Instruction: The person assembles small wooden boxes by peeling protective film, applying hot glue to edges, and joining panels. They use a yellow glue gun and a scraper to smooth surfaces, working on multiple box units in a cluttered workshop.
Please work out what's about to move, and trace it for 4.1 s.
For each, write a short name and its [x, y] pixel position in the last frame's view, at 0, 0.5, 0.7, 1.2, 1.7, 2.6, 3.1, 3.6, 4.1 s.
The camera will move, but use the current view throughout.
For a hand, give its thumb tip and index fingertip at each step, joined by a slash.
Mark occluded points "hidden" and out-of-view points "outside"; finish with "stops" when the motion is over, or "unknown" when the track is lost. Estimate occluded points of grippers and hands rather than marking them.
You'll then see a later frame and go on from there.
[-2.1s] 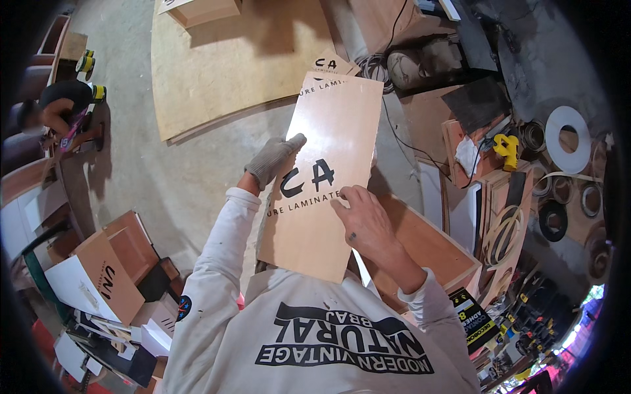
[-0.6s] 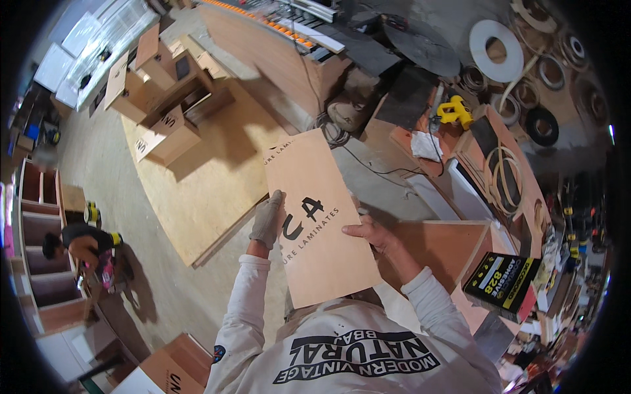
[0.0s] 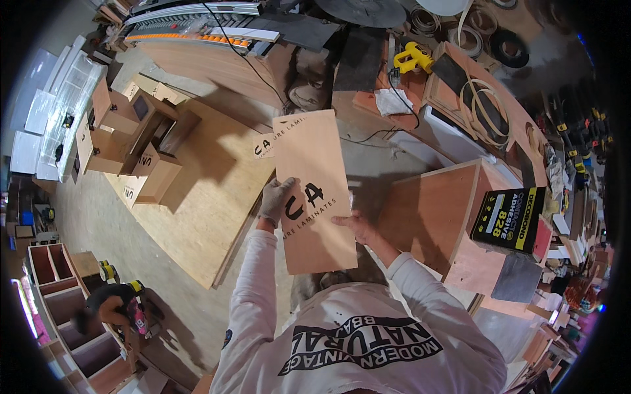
light wood laminate panel: [314, 191] [315, 197] [316, 198] [316, 197] [285, 202] [285, 199] [288, 194] [293, 196] [314, 192]
clear protective film with black lettering: [312, 194] [314, 201] [314, 202] [315, 201] [283, 204] [283, 203] [285, 198] [291, 201] [312, 196]
left hand: [293, 178]/[294, 180] [295, 192]/[299, 194] [295, 208]/[301, 211] [294, 228]/[296, 229] [261, 230]/[267, 234] [263, 229]/[270, 239] [265, 225]/[272, 226] [269, 210]/[274, 218] [288, 187]/[292, 189]
right hand: [332, 221]/[329, 215] [325, 210]/[344, 190] [327, 212]/[342, 191] [331, 198]/[350, 178] [296, 206]/[296, 208] [299, 214]/[320, 177] [300, 199]/[311, 184] [301, 184]/[302, 176] [323, 176]/[327, 171]

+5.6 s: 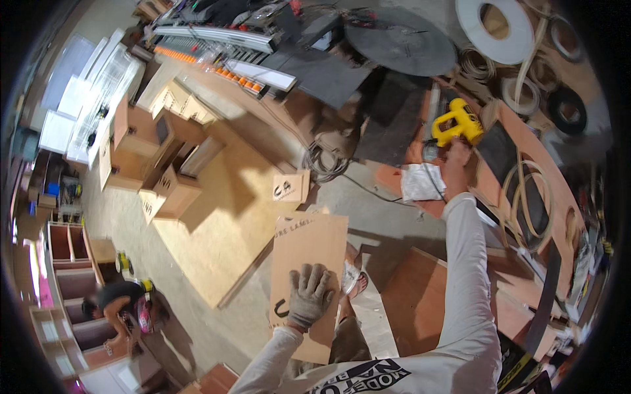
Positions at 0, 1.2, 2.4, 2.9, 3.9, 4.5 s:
clear protective film with black lettering: [308, 284] [317, 277] [320, 273] [310, 278] [316, 274] [312, 278]
right hand: [455, 137]/[451, 141] [303, 214]/[298, 207] [305, 209]/[306, 202] [300, 218]/[294, 209] [319, 247]/[317, 242] [308, 256]/[309, 253]

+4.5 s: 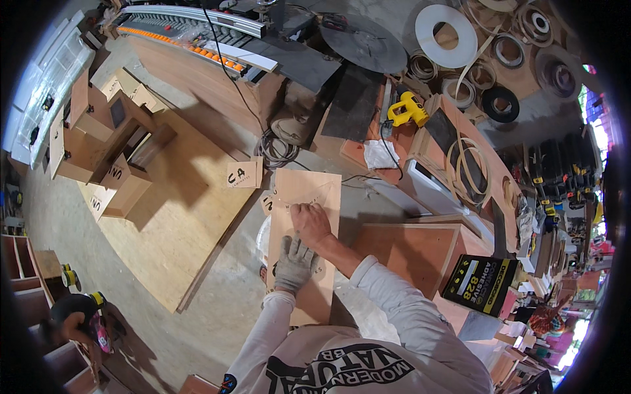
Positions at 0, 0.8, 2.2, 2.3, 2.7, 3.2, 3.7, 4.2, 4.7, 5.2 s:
clear protective film with black lettering: [304, 236] [296, 247] [305, 233] [305, 232] [307, 233] [309, 229] [307, 230] [310, 227] [313, 227] [315, 232]
left hand: [314, 259]/[311, 243] [285, 207]/[288, 198] [312, 251]/[309, 233] [313, 251]/[309, 233] [317, 250]/[310, 233] stops
right hand: [298, 216]/[298, 213] [316, 197]/[315, 189] [340, 181]/[340, 185] [340, 180]/[343, 183] [344, 184]/[348, 181] [351, 201]/[352, 199] [342, 174]/[340, 171] [345, 182]/[345, 178] [347, 203]/[345, 197] [327, 222]/[322, 218]

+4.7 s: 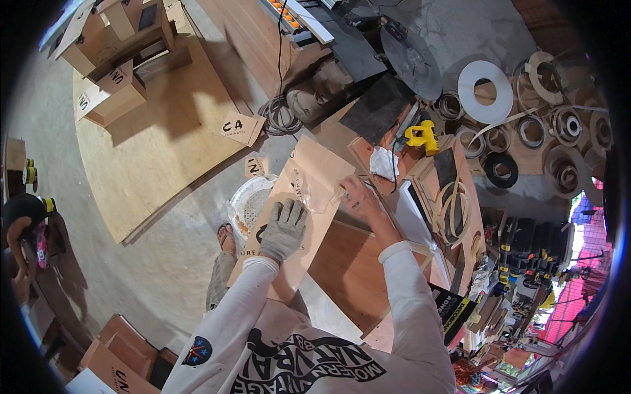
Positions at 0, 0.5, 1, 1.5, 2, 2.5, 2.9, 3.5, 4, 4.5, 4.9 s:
clear protective film with black lettering: [303, 205] [304, 210] [305, 207] [300, 210] [288, 209] [273, 230] [268, 240] [270, 254] [264, 294] [260, 341] [266, 352]
left hand: [303, 227]/[304, 209] [302, 227]/[303, 210] [298, 232]/[303, 216] [287, 252]/[293, 236] [284, 255]/[291, 241] [288, 246]/[291, 235] [289, 248]/[294, 231] [250, 266]/[244, 258] [242, 253]/[240, 250] [240, 248]/[247, 243] [249, 229]/[260, 216]
right hand: [344, 194]/[344, 188] [319, 205]/[316, 199] [321, 210]/[342, 186] [328, 198]/[329, 189] [291, 214]/[291, 209] [266, 246]/[267, 242] [265, 260]/[262, 255] [264, 285]/[261, 281] [277, 344]/[269, 338] [273, 377]/[271, 373] [270, 373]/[272, 373]

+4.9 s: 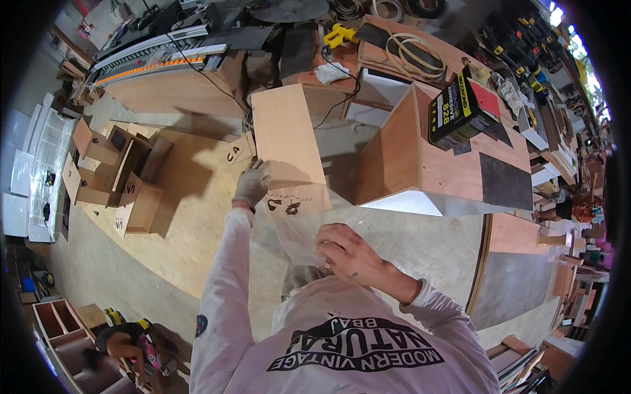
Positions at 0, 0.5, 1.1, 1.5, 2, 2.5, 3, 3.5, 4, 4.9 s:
clear protective film with black lettering: [300, 229] [322, 249] [337, 268] [419, 293] [346, 252] [218, 206] [191, 243] [194, 225] [196, 209] [189, 195]
left hand: [264, 177]/[266, 164] [269, 180]/[271, 165] [272, 178]/[274, 165] [273, 166]/[275, 158] [315, 236]/[333, 220] [195, 214]/[196, 205] [186, 236]/[187, 233] [197, 266]/[197, 271] [191, 198]/[193, 201] [187, 181]/[187, 184]
right hand: [329, 260]/[322, 251] [369, 291]/[366, 283] [394, 318]/[390, 312] [479, 329]/[490, 317] [368, 269]/[363, 235] [236, 253]/[239, 241] [278, 171]/[280, 168] [259, 178]/[270, 156] [263, 127]/[272, 113] [262, 125]/[266, 118]

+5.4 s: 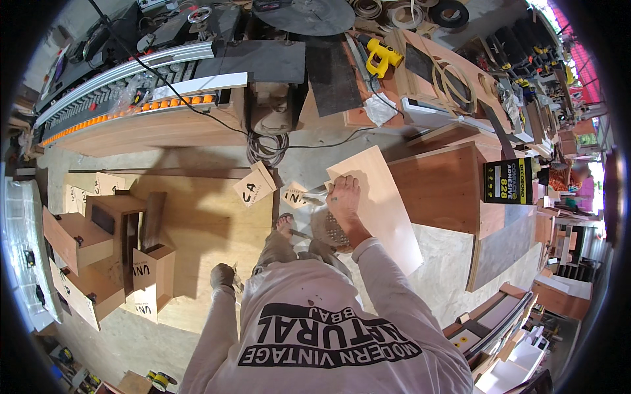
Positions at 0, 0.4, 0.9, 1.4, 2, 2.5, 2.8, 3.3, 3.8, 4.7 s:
clear protective film with black lettering: [237, 279] [237, 275] [238, 275] [230, 273] [267, 241] [353, 324] [393, 356] [421, 343] [456, 328] [462, 367]
left hand: [229, 268]/[228, 271] [228, 263]/[227, 264] [231, 264]/[229, 268] [225, 261]/[223, 263] [272, 226]/[273, 221] [370, 318]/[380, 311] [393, 345]/[394, 330] [416, 347]/[424, 339] [462, 329]/[464, 325] [459, 303]/[463, 291]
right hand: [331, 189]/[338, 183] [332, 188]/[338, 182] [339, 193]/[341, 186] [348, 217]/[348, 214] [387, 283]/[393, 277] [359, 315]/[376, 308] [398, 356]/[403, 353] [422, 349]/[421, 338] [456, 335]/[453, 324] [465, 370]/[462, 367]

